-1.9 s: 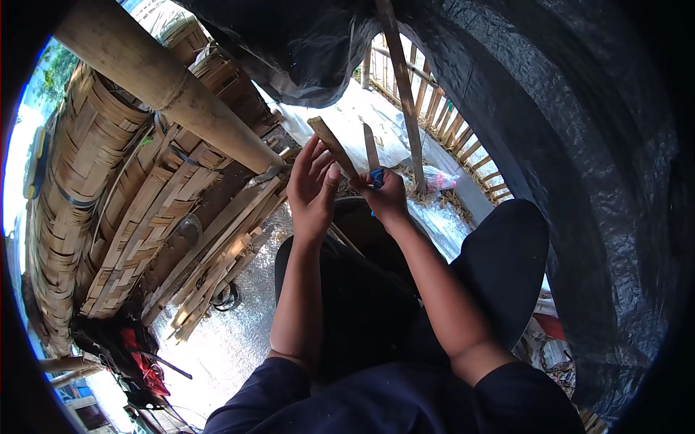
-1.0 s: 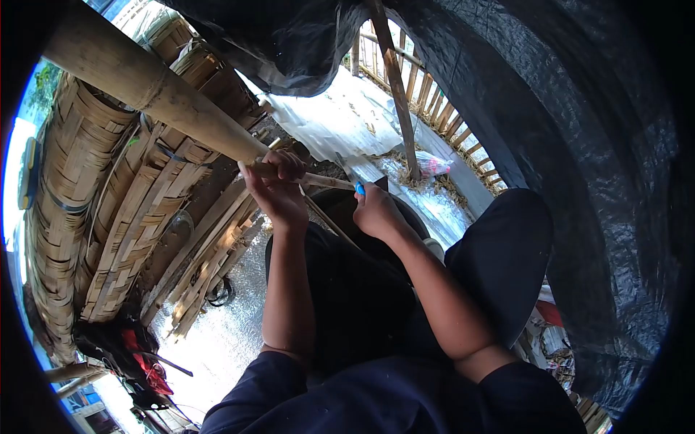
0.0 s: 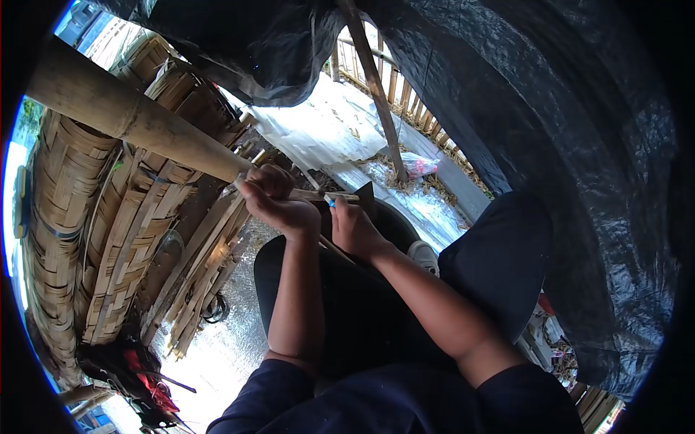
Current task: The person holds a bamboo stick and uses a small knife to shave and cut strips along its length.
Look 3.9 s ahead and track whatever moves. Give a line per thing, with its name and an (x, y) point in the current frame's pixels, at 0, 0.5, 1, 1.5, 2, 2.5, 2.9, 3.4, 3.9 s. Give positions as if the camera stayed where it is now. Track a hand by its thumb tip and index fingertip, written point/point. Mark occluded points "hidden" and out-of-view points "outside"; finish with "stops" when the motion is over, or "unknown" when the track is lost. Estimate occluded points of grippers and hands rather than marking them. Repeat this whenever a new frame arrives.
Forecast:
flat bamboo stick: (300, 194) (287, 189) (294, 189) (293, 189) (290, 190) (288, 188) (286, 190) (287, 188) (302, 189)
small knife with blue handle: (328, 200) (322, 203) (323, 200) (321, 203) (314, 202) (314, 201) (314, 204) (316, 207) (326, 208)
left hand: (237, 184)/(272, 193) (209, 179)/(244, 188) (214, 189)/(254, 187) (212, 187)/(247, 191) (208, 189)/(241, 194) (206, 188)/(240, 191) (202, 188)/(236, 193) (212, 180)/(242, 191) (225, 198)/(266, 191)
right hand: (333, 211)/(339, 211) (323, 213)/(331, 213) (320, 212)/(327, 210) (320, 217)/(323, 213) (323, 219)/(324, 213) (322, 217)/(324, 211) (324, 223)/(325, 215) (326, 230)/(328, 223) (335, 234)/(337, 226)

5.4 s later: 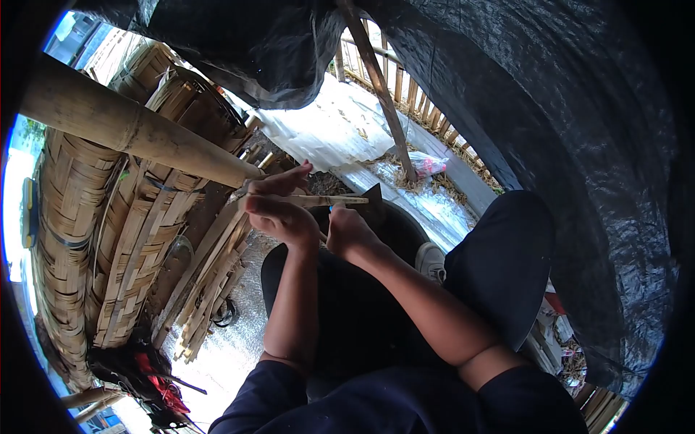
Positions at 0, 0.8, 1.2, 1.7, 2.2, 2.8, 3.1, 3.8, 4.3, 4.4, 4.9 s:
small knife with blue handle: (332, 207) (326, 210) (330, 206) (328, 211) (335, 210) (337, 213) (350, 216) (332, 221) (326, 216) (320, 215) (314, 211)
left hand: (239, 210)/(286, 179) (238, 202)/(278, 183) (240, 218)/(285, 192) (234, 214)/(273, 190) (241, 220)/(288, 193) (244, 221)/(282, 198) (258, 215)/(296, 192) (218, 196)/(266, 201) (223, 201)/(265, 206) (222, 205)/(260, 211) (215, 195)/(255, 200)
right hand: (333, 229)/(338, 223) (335, 234)/(338, 226) (335, 231)/(335, 221) (336, 237)/(339, 230) (341, 234)/(343, 226) (343, 232)/(347, 228) (352, 239)/(356, 229) (341, 238)/(343, 234) (327, 229)/(334, 228) (324, 227)/(330, 229) (320, 219)/(325, 223)

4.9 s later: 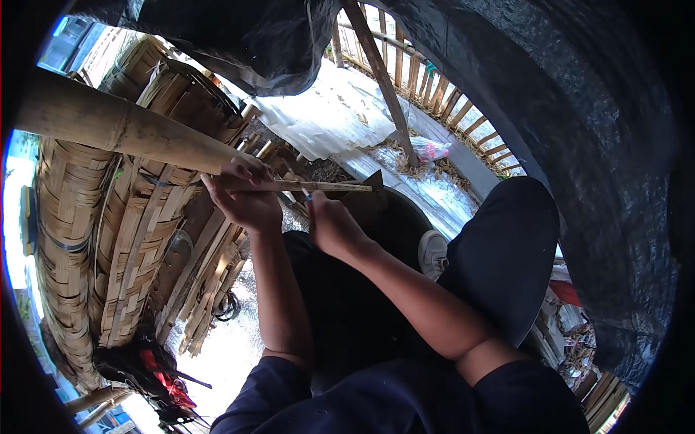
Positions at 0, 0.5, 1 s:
small knife with blue handle: (308, 196) (325, 194) (324, 200)
left hand: (202, 183)/(242, 186) (208, 200)/(258, 200) (199, 208)/(249, 203)

